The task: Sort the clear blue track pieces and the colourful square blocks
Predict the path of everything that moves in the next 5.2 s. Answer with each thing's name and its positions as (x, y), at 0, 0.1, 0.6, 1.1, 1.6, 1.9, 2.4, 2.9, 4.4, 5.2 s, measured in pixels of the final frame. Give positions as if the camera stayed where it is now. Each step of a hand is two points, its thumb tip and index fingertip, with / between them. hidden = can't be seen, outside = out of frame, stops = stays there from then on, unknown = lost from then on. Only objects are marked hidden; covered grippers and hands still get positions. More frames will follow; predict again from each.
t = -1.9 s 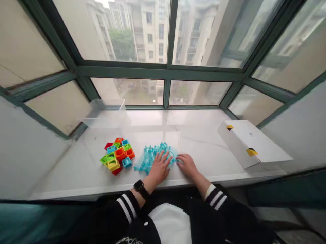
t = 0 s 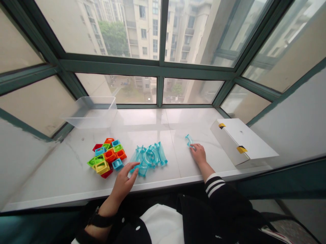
clear blue wavy track piece: (134, 158) (134, 158) (134, 158) (134, 158) (134, 158) (134, 157) (135, 155) (134, 147) (154, 162) (156, 160)
left hand: (138, 169)/(139, 165) (137, 170)/(139, 165) (140, 170)/(141, 166) (138, 170)/(140, 166) (134, 170)/(136, 166) (140, 165)/(138, 158) (142, 163)/(139, 162) (135, 157)/(134, 154) (150, 160)/(151, 153) (151, 159)/(151, 154)
right hand: (191, 147)/(190, 146) (191, 148)/(190, 146) (191, 148)/(190, 145) (193, 149)/(193, 144) (170, 163)/(168, 156) (168, 165)/(165, 159) (167, 167)/(164, 160) (167, 166)/(165, 158) (159, 165)/(159, 163) (167, 169)/(166, 160)

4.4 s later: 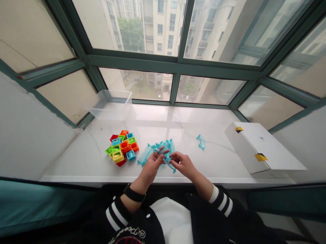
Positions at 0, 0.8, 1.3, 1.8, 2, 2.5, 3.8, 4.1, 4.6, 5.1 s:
clear blue wavy track piece: (166, 157) (168, 156) (216, 138) (213, 142) stops
clear blue wavy track piece: hidden hidden hidden hidden hidden (173, 149) (173, 150) (173, 151) (176, 151) (167, 157)
left hand: (163, 155)/(164, 148) (163, 155)/(163, 150) (149, 158)/(148, 156) (145, 158)/(144, 155) (146, 158)/(145, 155) (146, 158)/(146, 156) (156, 166)/(158, 157) (158, 168)/(162, 159) (158, 163)/(159, 154) (155, 157)/(154, 150)
right hand: (170, 161)/(170, 159) (178, 166)/(177, 158) (216, 149)/(220, 147) (214, 150)/(217, 148) (212, 150)/(216, 148) (213, 150)/(217, 149) (173, 162)/(174, 152) (174, 162)/(175, 155) (180, 161)/(181, 154) (177, 168)/(174, 158)

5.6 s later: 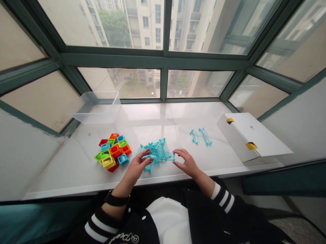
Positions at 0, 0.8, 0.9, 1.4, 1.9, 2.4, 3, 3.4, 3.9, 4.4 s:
clear blue wavy track piece: (162, 157) (209, 132) (209, 133) (206, 133) stops
left hand: (151, 158)/(150, 149) (149, 160)/(149, 155) (149, 160)/(149, 156) (149, 162)/(149, 158) (150, 162)/(151, 159) (150, 162)/(151, 159) (148, 161)/(149, 159) (150, 161)/(151, 157) (161, 165)/(166, 156) (158, 162)/(163, 156)
right hand: (174, 161)/(173, 153) (211, 141)/(216, 139) (211, 140)/(215, 139) (207, 139)/(211, 138) (207, 140)/(211, 139) (206, 142)/(211, 139) (207, 141)/(213, 138) (183, 150)/(183, 150) (171, 155)/(170, 156) (175, 155)/(176, 159)

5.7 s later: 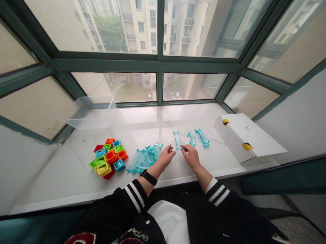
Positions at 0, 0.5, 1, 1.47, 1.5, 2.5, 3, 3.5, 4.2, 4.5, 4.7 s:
left hand: (177, 151)/(172, 145) (182, 153)/(175, 144) (180, 153)/(174, 145) (180, 155)/(174, 145) (180, 155)/(174, 145) (180, 155)/(175, 145) (172, 153)/(170, 143) (139, 168)/(141, 157) (146, 173)/(148, 168) (138, 168)/(138, 164) (144, 171)/(145, 163)
right hand: (183, 149)/(180, 147) (184, 148)/(180, 144) (183, 151)/(181, 146) (184, 151)/(181, 146) (184, 151)/(181, 146) (183, 151)/(181, 145) (188, 148)/(187, 142) (187, 147)/(189, 141) (182, 154)/(182, 145) (168, 162)/(165, 156) (163, 163)/(158, 158)

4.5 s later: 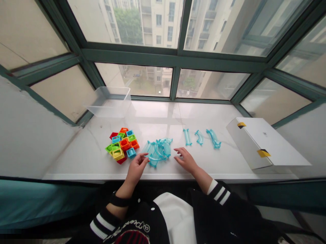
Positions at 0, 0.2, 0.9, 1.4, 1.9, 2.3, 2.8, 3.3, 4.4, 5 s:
clear blue curved track piece: (167, 147) (167, 147) (166, 148) (170, 142) (188, 137) (201, 135) stops
left hand: (149, 157)/(148, 154) (154, 161)/(155, 154) (159, 161)/(164, 157) (164, 155)/(167, 150) (185, 154)/(187, 147) (199, 151)/(201, 142) (203, 148)/(200, 139) (201, 148)/(198, 139) (201, 149)/(196, 138) (197, 146)/(195, 137)
right hand: (176, 157)/(174, 151) (171, 157)/(167, 151) (172, 155)/(170, 154) (177, 152)/(175, 150) (192, 151)/(190, 149) (205, 145)/(203, 143) (204, 143)/(202, 141) (202, 143)/(200, 141) (203, 144)/(204, 139) (203, 146)/(206, 140)

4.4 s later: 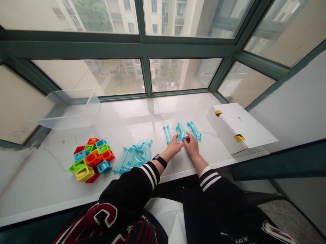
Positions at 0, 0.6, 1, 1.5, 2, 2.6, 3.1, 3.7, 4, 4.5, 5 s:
clear blue straight track piece: (120, 159) (120, 159) (120, 159) (120, 159) (125, 161) (122, 161) (128, 152) (162, 138) (166, 133) stops
left hand: (184, 145)/(178, 134) (176, 145)/(175, 135) (119, 156)/(120, 149) (122, 174)/(121, 164) (126, 174)/(125, 165) (122, 173)/(122, 164) (131, 166)/(127, 156) (165, 151)/(162, 140) (171, 150)/(167, 137) stops
right hand: (184, 139)/(185, 133) (185, 141)/(188, 135) (184, 148)/(184, 144) (156, 160)/(153, 157) (156, 161)/(152, 156) (154, 165)/(148, 161) (156, 161)/(154, 150) (165, 151)/(160, 146) (173, 145)/(170, 141) (174, 141)/(171, 137) (174, 141)/(171, 138)

